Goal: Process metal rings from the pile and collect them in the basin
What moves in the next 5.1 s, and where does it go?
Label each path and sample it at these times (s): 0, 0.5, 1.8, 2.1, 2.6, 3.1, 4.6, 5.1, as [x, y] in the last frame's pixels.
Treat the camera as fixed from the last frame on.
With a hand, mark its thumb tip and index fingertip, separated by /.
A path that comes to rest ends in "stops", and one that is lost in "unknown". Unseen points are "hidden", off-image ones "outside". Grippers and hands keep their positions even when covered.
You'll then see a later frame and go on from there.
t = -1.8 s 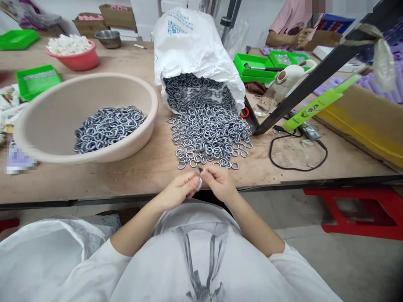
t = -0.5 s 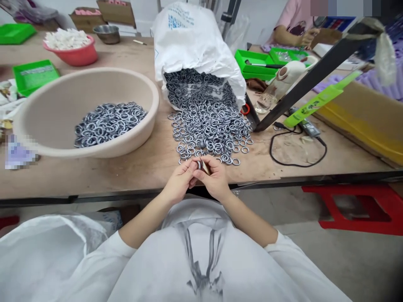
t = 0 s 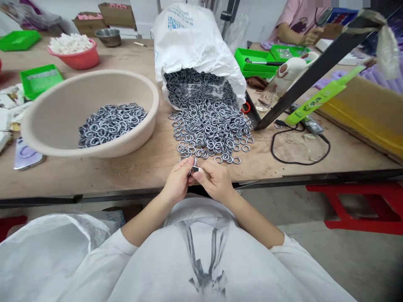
small trimming knife with cream handle: [198, 169] hidden [198, 160] [197, 162] [199, 156] [196, 162] [192, 168] [194, 158]
silver ring: hidden hidden [192, 164] [189, 160] [187, 160] [191, 165] [187, 166] [175, 166]
left hand: [196, 157]/[192, 169] [201, 163]/[193, 175] [192, 158]/[191, 167] [191, 157]/[189, 169] [192, 156]/[189, 170] [197, 164]/[191, 176] [188, 158]/[187, 169] [179, 161]/[176, 173]
right hand: [195, 172]/[200, 179] [207, 155]/[212, 168] [191, 158]/[189, 164] [187, 167]/[188, 159] [197, 158]/[195, 165] [197, 161]/[204, 171] [188, 172]/[190, 175] [188, 160]/[190, 155]

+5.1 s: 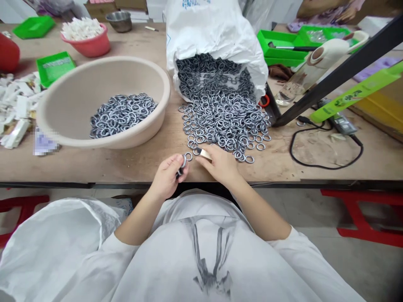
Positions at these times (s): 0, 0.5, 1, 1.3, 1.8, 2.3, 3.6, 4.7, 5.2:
small trimming knife with cream handle: [203, 154] [208, 154] [203, 163] [198, 167] [196, 163] [193, 154] [202, 163] [228, 155] [229, 156]
silver ring: [196, 152] [196, 159] [190, 159] [192, 159] [191, 158] [166, 153] hidden hidden hidden
left hand: [188, 157]/[184, 169] [198, 156]/[195, 163] [193, 152]/[190, 166] [194, 151]/[191, 165] [195, 155]/[190, 168] [167, 150]/[169, 151] [197, 153]/[195, 165] unknown
right hand: [197, 156]/[199, 151] [200, 150]/[201, 161] [193, 165]/[199, 167] [191, 171]/[197, 173] [194, 161]/[201, 169] [192, 157]/[192, 156] [198, 166]/[210, 174] [223, 155]/[227, 165] [222, 155]/[226, 165]

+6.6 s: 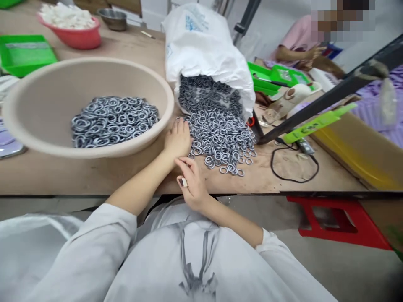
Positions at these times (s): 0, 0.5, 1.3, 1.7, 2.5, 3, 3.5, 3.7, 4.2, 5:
small trimming knife with cream handle: [184, 182] [178, 191] [209, 165] [222, 154] [219, 151] [211, 155] [209, 153] [214, 148] [227, 137] [221, 163]
left hand: [190, 138]/[185, 122] [192, 141]/[190, 123] [192, 143]/[194, 141] [207, 146]/[206, 148] [216, 146]/[207, 156] [214, 146]/[205, 154] [216, 150]/[204, 159] [214, 150]/[203, 163] [151, 116]/[148, 105] [217, 158]/[210, 169]
right hand: [178, 180]/[169, 165] [174, 183]/[160, 177] unknown

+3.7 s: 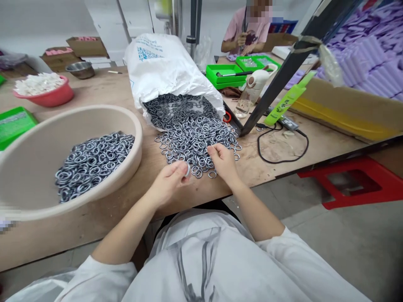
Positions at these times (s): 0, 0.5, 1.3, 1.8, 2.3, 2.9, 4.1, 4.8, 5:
small trimming knife with cream handle: [195, 157] [204, 142] [201, 172] [196, 172] [191, 180] [188, 168] [195, 173] [194, 175] [192, 184]
silver ring: hidden hidden [190, 172] [184, 174] [186, 177] [165, 184] hidden hidden hidden
left hand: [186, 164]/[184, 178] [116, 153]/[112, 143] [193, 170]/[193, 180] [188, 168]/[187, 181] [189, 172]/[188, 182] [165, 182]/[172, 190] [182, 180]/[187, 189] [185, 181]/[189, 187] [182, 181]/[184, 191]
right hand: [206, 147]/[207, 155] [196, 144]/[199, 150] [189, 177]/[191, 169] [194, 173]/[194, 178] [187, 184]/[194, 188] [180, 172]/[186, 171] [186, 179]/[187, 177] [186, 181]/[185, 181] [189, 187]/[194, 191]

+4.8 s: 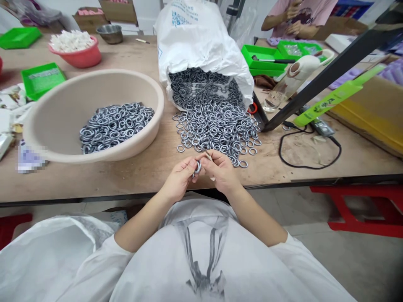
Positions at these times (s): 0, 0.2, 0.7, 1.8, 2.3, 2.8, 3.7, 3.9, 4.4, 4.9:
small trimming knife with cream handle: [209, 157] [205, 165] [203, 169] [214, 143] [207, 143] [211, 140] [209, 134] [209, 135] [206, 138] [206, 140]
silver ring: hidden hidden hidden [200, 144] [196, 149] [198, 145] [197, 146] [197, 148] [194, 153] [192, 151]
left hand: [200, 160]/[201, 168] [197, 159]/[195, 170] [197, 161]/[197, 170] [205, 135]/[202, 151] [202, 136]/[198, 148] [200, 137]/[199, 141] [201, 135]/[200, 146] [202, 136]/[200, 146] [203, 139]/[200, 147] [203, 142]/[197, 148]
right hand: [201, 159]/[198, 161] [203, 166]/[205, 173] [198, 173]/[210, 181] [199, 147]/[202, 146] [197, 143]/[200, 144] [199, 137]/[204, 142] [199, 134]/[202, 141] [196, 139]/[203, 142] [194, 141]/[198, 136] [192, 143]/[197, 142]

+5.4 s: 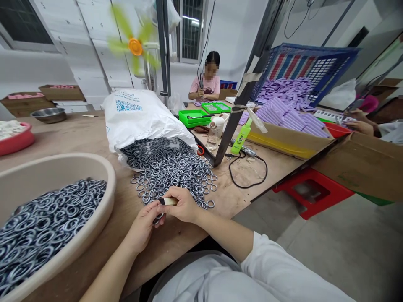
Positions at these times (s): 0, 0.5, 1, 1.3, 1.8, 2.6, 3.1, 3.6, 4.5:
small trimming knife with cream handle: [169, 201] [168, 202] [168, 201] [168, 199] [167, 194] [174, 189] [178, 185] [169, 177] [160, 193]
silver ring: [159, 216] [158, 216] [157, 216] [157, 214] [157, 203] [163, 209] [158, 208] hidden hidden
left hand: [165, 205]/[163, 213] [165, 205]/[162, 212] [164, 202]/[162, 210] [164, 202]/[161, 209] [159, 200]/[161, 208] [163, 205]/[162, 213] [157, 209]/[162, 205] unknown
right hand: [154, 212]/[162, 207] [154, 210]/[161, 205] [155, 208]/[160, 205] [156, 205]/[160, 204] [162, 198]/[166, 202] [165, 189]/[172, 197] [165, 186]/[175, 193] [171, 178]/[171, 179] [149, 203]/[152, 196]

